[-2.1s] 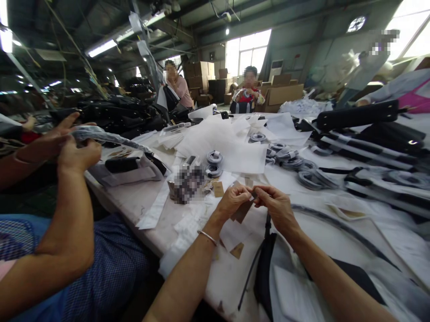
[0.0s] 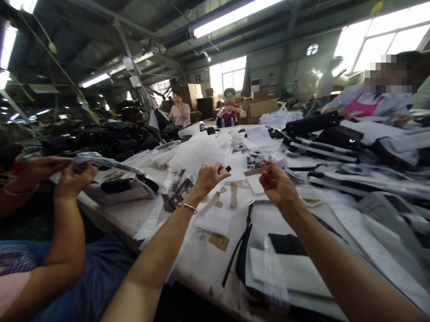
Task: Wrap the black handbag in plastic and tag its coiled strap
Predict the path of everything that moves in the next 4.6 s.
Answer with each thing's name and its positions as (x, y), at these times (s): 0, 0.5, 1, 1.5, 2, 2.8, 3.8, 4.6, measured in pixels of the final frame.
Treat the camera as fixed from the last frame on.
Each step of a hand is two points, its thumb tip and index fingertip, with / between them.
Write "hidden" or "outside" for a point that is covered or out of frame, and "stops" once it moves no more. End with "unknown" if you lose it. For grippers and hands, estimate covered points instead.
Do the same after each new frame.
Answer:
coiled strap in plastic wrap: (222, 170) (272, 222) (274, 221) (264, 214) (262, 212) stops
paper tag strip: (255, 171) (285, 198) (295, 199) (294, 200) (287, 197) (290, 197) (256, 197) (255, 200)
left hand: (229, 175)/(222, 171) (260, 195)/(262, 196) (273, 222)/(283, 227) (258, 208)/(256, 203) (255, 206)/(252, 197) (254, 206)/(255, 202) (258, 202)/(258, 195) (262, 201)/(253, 199)
right hand: (271, 162)/(270, 162) (300, 188)/(299, 187) (310, 191)/(309, 191) (308, 191)/(305, 191) (299, 193)/(300, 192) (292, 195)/(294, 194) (266, 206)/(261, 207) (262, 202)/(259, 204)

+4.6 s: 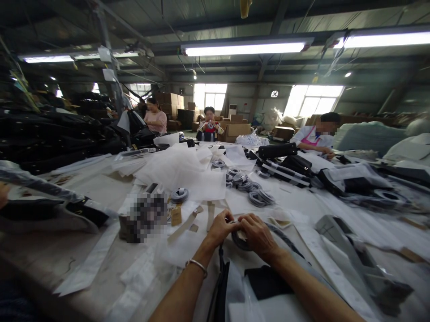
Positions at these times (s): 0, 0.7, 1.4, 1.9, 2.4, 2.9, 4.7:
paper tag strip: (234, 223) (234, 219) (233, 216) (237, 219) (244, 221) (242, 223) hidden
left hand: (242, 224)/(233, 222) (236, 218)/(230, 223) (236, 216)/(233, 224) (242, 219)/(237, 224) (244, 224)/(241, 227) (241, 231)/(237, 223) (234, 217)/(234, 220)
right hand: (242, 226)/(239, 227) (241, 227)/(234, 219) (236, 226)/(229, 223) (237, 223)/(241, 227) (243, 229)/(250, 228) (242, 229)/(247, 231) (246, 244)/(237, 228)

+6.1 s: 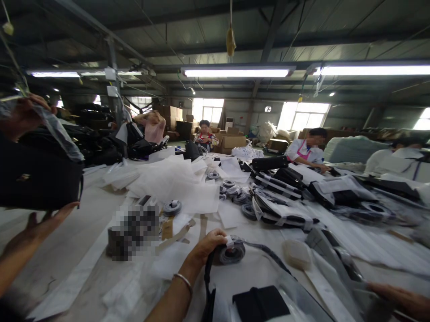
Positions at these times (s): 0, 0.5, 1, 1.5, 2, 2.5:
coiled strap in plastic wrap: (231, 251) (233, 249) (236, 242) (241, 239) (236, 241) (233, 244)
piece of clear tape: hidden hidden (421, 317) (239, 235) (237, 235) hidden

